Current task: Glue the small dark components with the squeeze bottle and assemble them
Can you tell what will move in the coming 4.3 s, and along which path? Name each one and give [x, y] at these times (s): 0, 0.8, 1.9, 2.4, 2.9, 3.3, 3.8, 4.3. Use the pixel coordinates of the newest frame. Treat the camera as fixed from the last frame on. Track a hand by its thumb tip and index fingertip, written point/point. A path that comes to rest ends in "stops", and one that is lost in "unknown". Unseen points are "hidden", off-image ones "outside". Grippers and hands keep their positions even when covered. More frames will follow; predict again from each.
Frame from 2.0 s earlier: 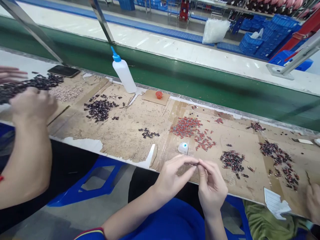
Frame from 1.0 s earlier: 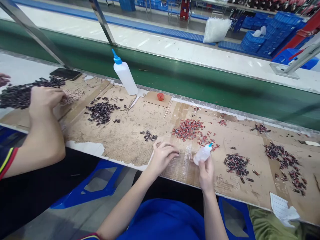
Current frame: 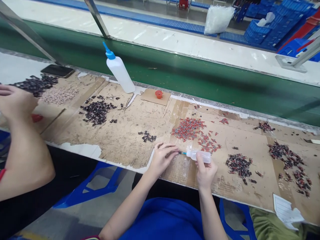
small squeeze bottle with blue nozzle: [198, 156] [198, 155] [183, 145] stops
small dark component: [179, 153] [180, 153] [178, 152] [180, 156] [187, 162] stops
tiny red insert: hidden hidden hidden [210, 153] [190, 162] stops
left hand: [176, 153]/[179, 150] [176, 153]/[179, 152] [176, 153]/[179, 152] [176, 157]/[178, 157] [183, 162]/[188, 161] [183, 163]/[188, 161] [186, 163]/[189, 161] [187, 164]/[190, 163]
right hand: [197, 153]/[195, 156] [197, 152]/[196, 155] [179, 147]/[185, 140] [212, 152]/[210, 154] [191, 165]/[188, 163] stops

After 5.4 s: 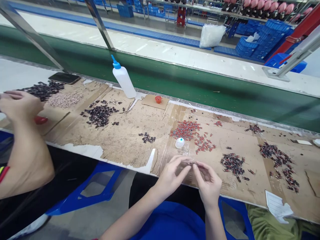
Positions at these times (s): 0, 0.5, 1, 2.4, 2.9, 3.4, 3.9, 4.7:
small squeeze bottle with blue nozzle: [180, 143] [180, 143] [195, 151] [191, 152] [191, 153] [201, 152] [181, 145] [181, 144]
left hand: [189, 168]/[193, 161] [154, 140]/[156, 139] [173, 154]/[176, 156] [173, 155]/[174, 155] [173, 155]/[174, 155] [172, 155]/[174, 153] [172, 154]/[174, 154] [176, 160]/[180, 159]
right hand: [194, 167]/[194, 165] [186, 152]/[194, 143] [190, 155]/[194, 153] [189, 151]/[189, 154] [189, 151]/[189, 153] [198, 152]/[201, 152] [176, 150]/[183, 143] [205, 153]/[202, 153]

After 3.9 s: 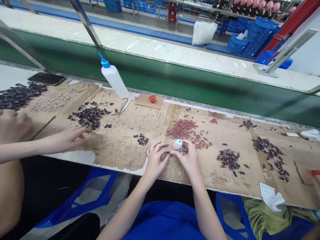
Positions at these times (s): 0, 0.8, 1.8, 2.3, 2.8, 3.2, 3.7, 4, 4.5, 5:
small squeeze bottle with blue nozzle: [178, 144] [177, 143] [177, 143] [177, 143] [177, 143] [177, 143] [177, 143] [177, 143] [177, 143] [193, 148]
small dark component: [170, 153] [177, 158] [180, 163] [178, 162] [183, 165] [182, 166] [179, 167] [187, 163] hidden hidden
tiny red insert: hidden [202, 148] [182, 162] [180, 161] [184, 165] [183, 165] [180, 167] [188, 163] hidden hidden
left hand: [169, 154]/[171, 153] [173, 159]/[177, 159] [178, 164]/[181, 163] [176, 165]/[179, 164] [181, 166]/[184, 166] [180, 168]/[182, 167] [176, 168]/[180, 166] [179, 170]/[181, 159] [152, 136]/[150, 141] [163, 150]/[168, 152]
right hand: [173, 150]/[180, 142] [202, 150]/[199, 151] [183, 163]/[183, 157] [182, 164]/[179, 160] [185, 168]/[181, 165] [185, 167]/[180, 166] [183, 167]/[180, 169] [191, 166]/[189, 168] [179, 151]/[187, 140] [190, 153]/[191, 149]

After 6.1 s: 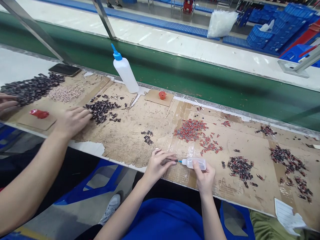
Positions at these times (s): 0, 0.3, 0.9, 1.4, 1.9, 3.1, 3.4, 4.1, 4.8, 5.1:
small squeeze bottle with blue nozzle: [194, 163] [194, 162] [194, 162] [188, 155] [182, 152] stops
small dark component: [177, 161] [176, 161] [177, 161] [176, 161] [174, 159] [188, 166] [188, 167] [188, 169] [190, 170] [193, 169]
tiny red insert: hidden hidden hidden hidden [206, 151] [205, 158] [190, 166] [189, 168] [191, 169] [194, 169]
left hand: [175, 161]/[175, 155] [176, 161]/[175, 158] [176, 161]/[175, 160] [174, 161]/[175, 159] [171, 159]/[172, 161] [185, 167]/[190, 163] [185, 168]/[190, 165] [188, 170]/[191, 169] [191, 172]/[192, 170] [193, 172]/[195, 169]
right hand: [193, 160]/[190, 161] [194, 159]/[191, 162] [193, 159]/[190, 162] [184, 158]/[195, 157] [207, 155]/[204, 154] [206, 161]/[201, 158] [192, 168]/[190, 167] [190, 169]/[187, 169] [193, 172]/[188, 171] [194, 171]/[191, 170]

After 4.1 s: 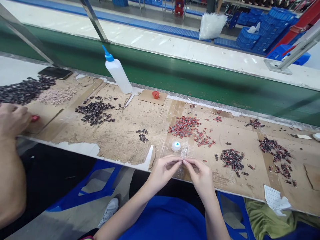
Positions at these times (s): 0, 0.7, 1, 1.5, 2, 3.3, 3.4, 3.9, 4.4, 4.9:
small squeeze bottle with blue nozzle: [176, 146] [176, 146] [176, 146] [176, 146] [191, 149] [191, 154] [190, 154] [191, 155] [196, 154] [182, 145]
small dark component: hidden hidden hidden [148, 138] [168, 147] [175, 155] stops
left hand: [182, 163]/[185, 161] [185, 163]/[186, 162] [186, 164]/[189, 162] [148, 139]/[149, 138] [166, 146]/[167, 148] [172, 155]/[173, 154] [172, 155]/[173, 154] [173, 155]/[173, 155] [172, 155]/[173, 155] [172, 155]/[174, 152]
right hand: [184, 162]/[181, 162] [186, 163]/[183, 163] [188, 162]/[185, 162] [189, 154]/[196, 145] [184, 153]/[188, 150] [189, 152]/[188, 155] [189, 151]/[187, 155] [190, 151]/[189, 156] [196, 151]/[195, 155] [176, 148]/[185, 151]

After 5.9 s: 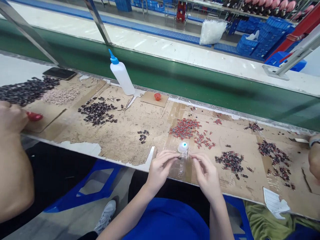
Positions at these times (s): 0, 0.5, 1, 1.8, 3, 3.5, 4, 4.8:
small squeeze bottle with blue nozzle: [183, 147] [183, 147] [183, 147] [183, 147] [201, 155] [191, 154] [190, 154] [195, 155]
small dark component: [179, 157] [182, 159] [184, 161] [207, 160] hidden hidden hidden hidden
tiny red insert: [191, 157] [184, 159] [185, 160] [208, 160] hidden hidden hidden hidden
left hand: [176, 158]/[181, 157] [178, 161]/[183, 159] [181, 163]/[185, 161] [159, 147]/[162, 142] [171, 156]/[173, 152] stops
right hand: [195, 159]/[189, 157] [185, 161]/[182, 161] [187, 163]/[183, 162] [212, 163]/[209, 163] [199, 154]/[199, 154] [190, 151]/[190, 155] [188, 151]/[187, 154] [194, 152]/[194, 155]

